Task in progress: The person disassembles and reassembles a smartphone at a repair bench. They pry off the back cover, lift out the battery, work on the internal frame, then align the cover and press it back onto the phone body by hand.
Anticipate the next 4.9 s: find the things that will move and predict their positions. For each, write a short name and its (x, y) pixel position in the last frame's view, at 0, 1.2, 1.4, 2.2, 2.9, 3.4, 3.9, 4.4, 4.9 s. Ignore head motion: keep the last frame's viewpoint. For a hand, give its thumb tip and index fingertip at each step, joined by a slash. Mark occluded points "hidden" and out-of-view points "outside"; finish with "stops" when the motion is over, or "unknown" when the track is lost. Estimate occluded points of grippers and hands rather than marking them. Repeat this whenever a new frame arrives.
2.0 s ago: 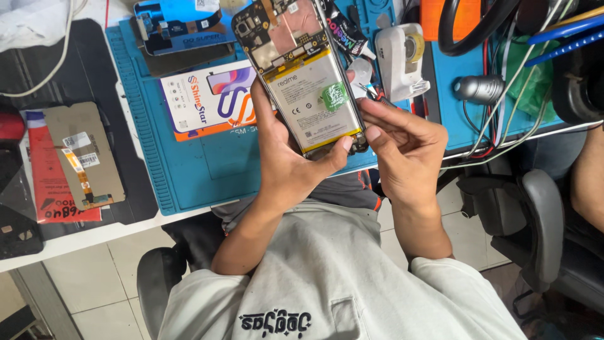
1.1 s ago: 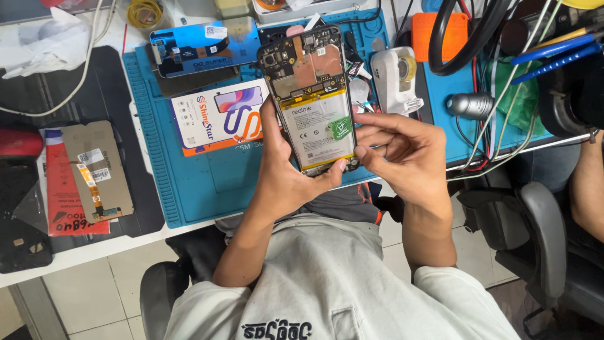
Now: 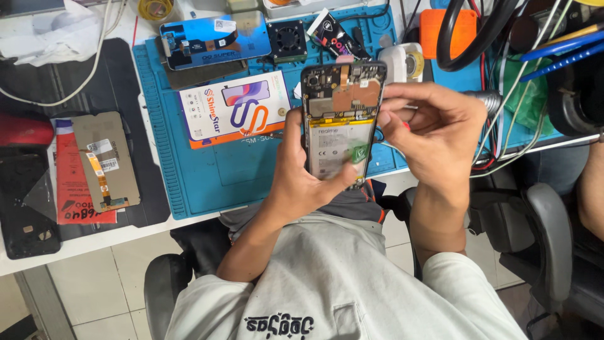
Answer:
opened smartphone with exposed battery: (341, 123) (344, 132) (345, 132) (356, 138) (409, 194) (375, 191) (296, 168) (274, 126) (268, 132)
left hand: (357, 161)/(325, 109) (340, 129)/(328, 117) (338, 130)/(325, 121) (346, 131)/(341, 121) (403, 181)/(413, 158) (369, 178)/(372, 149) (292, 157)/(287, 125) (263, 116)/(253, 92) (259, 143)/(247, 121)
right hand: (381, 117)/(387, 88) (356, 128)/(364, 111) (354, 126)/(361, 108) (362, 135)/(375, 120) (412, 188)/(427, 176) (377, 182)/(394, 168) (306, 151)/(309, 134) (301, 156)/(296, 126) (303, 153)/(294, 119)

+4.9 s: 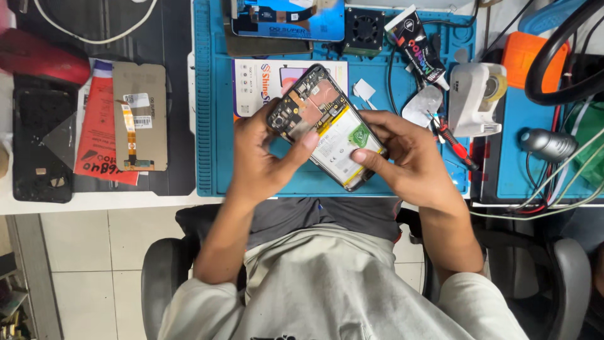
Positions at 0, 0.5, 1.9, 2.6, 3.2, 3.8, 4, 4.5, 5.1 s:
opened smartphone with exposed battery: (327, 127) (323, 155) (293, 95) (293, 95) (301, 131) (299, 148) stops
white and orange ShineStar box: (291, 93) (291, 93) (290, 91) (289, 95) (296, 125) (295, 142) stops
slim silver screwdriver: hidden hidden (343, 133) (415, 92) (417, 100) stops
left hand: (312, 137)/(305, 110) (287, 181)/(292, 109) (256, 131)/(250, 70) (254, 139)/(248, 78) (260, 165)/(257, 105) (262, 179)/(256, 121) (270, 181)/(272, 136) (274, 174)/(272, 140) (277, 173)/(276, 148)
right hand: (355, 157)/(353, 118) (351, 165)/(338, 139) (346, 141)/(348, 123) (409, 97)/(418, 85) (337, 162)/(337, 90) (335, 179)/(338, 121) (337, 182)/(343, 121) (345, 187)/(359, 150) (359, 180)/(371, 156)

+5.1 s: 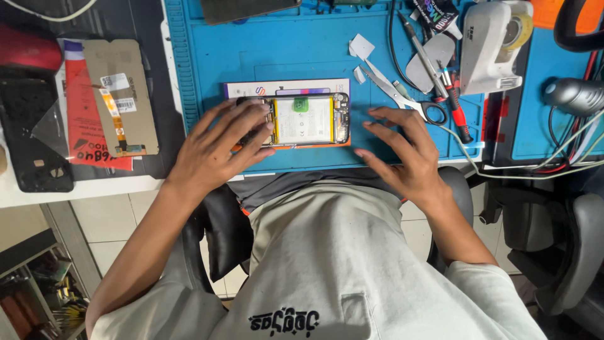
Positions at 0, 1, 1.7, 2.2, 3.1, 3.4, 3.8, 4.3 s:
black-handled scissors: (402, 101) (402, 101) (402, 101) (402, 101) (416, 109) (414, 107) (403, 93) (408, 86)
left hand: (272, 147)/(268, 122) (275, 153)/(266, 136) (276, 146)/(265, 120) (279, 149)/(263, 121) (260, 120)/(258, 111) (213, 91)/(212, 89) (193, 35)/(182, 18) (255, 4)/outside
right hand: (358, 150)/(369, 123) (328, 151)/(335, 101) (330, 150)/(336, 96) (349, 141)/(369, 86) (410, 122)/(421, 104) (415, 117)/(423, 99) (400, 102)/(405, 81) (390, 100)/(420, 42)

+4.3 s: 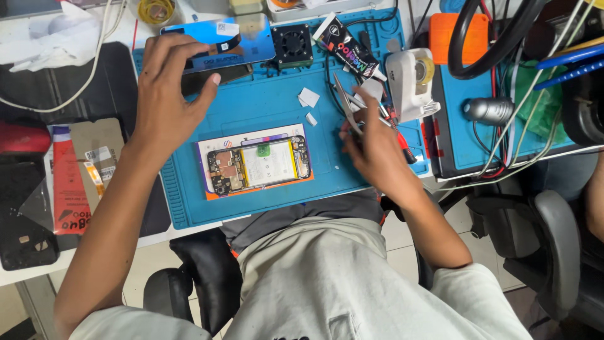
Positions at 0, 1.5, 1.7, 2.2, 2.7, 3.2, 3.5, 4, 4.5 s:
black-handled scissors: (354, 123) (342, 113) (340, 124) (335, 134) stops
tan-backed display panel with orange flex cable: (102, 168) (102, 168) (102, 168) (102, 168) (102, 168) (122, 162) (140, 157) (168, 156) (168, 161)
left hand: (215, 77)/(202, 55) (299, 131)/(297, 113) (263, 165)/(260, 130) unknown
right hand: (342, 136)/(353, 88) (348, 121)/(344, 113) (345, 138)/(339, 126) (337, 125)/(333, 93) (344, 113)/(330, 74) (343, 127)/(330, 92) (347, 120)/(333, 92) stops

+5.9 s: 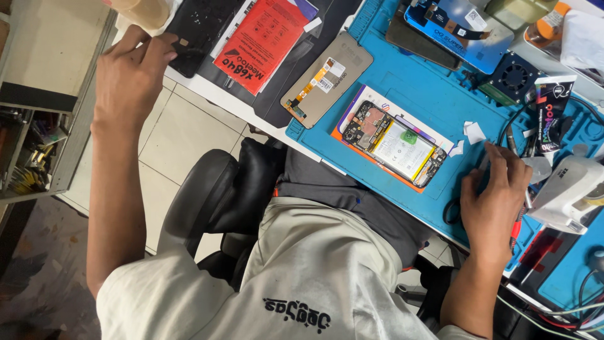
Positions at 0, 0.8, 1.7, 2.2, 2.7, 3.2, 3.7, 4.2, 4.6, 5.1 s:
narrow black speaker cover: (168, 47) (417, 148) (439, 180) (427, 174) (426, 175) stops
left hand: (173, 49)/(167, 43) (391, 149)/(395, 133) (399, 177)/(417, 171) (390, 193)/(413, 183) (390, 193)/(412, 183) (387, 192)/(406, 184) (393, 191)/(412, 185) stops
right hand: (476, 175)/(487, 148) (431, 186)/(443, 182) (458, 176)/(450, 167) (434, 164)/(431, 155) (431, 162)/(429, 155) (429, 164)/(437, 151) (431, 175)/(436, 161) (432, 187)/(437, 158) (426, 186)/(433, 149) (440, 179)/(436, 155)

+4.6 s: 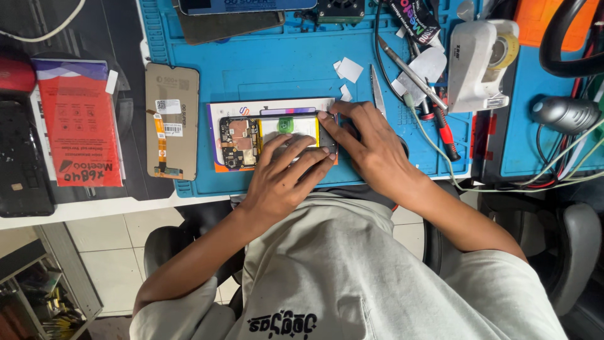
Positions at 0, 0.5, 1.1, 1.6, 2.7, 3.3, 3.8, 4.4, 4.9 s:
left hand: (318, 172)/(330, 157) (315, 172)/(330, 156) (316, 174)/(328, 160) (260, 176)/(253, 174) unknown
right hand: (344, 142)/(319, 112) (351, 130)/(327, 115) (352, 144)/(328, 134) (357, 139)/(336, 133) (363, 134)/(352, 128) (263, 168)/(229, 126) (255, 137)/(235, 129) (256, 143)/(237, 128) (256, 152)/(238, 131)

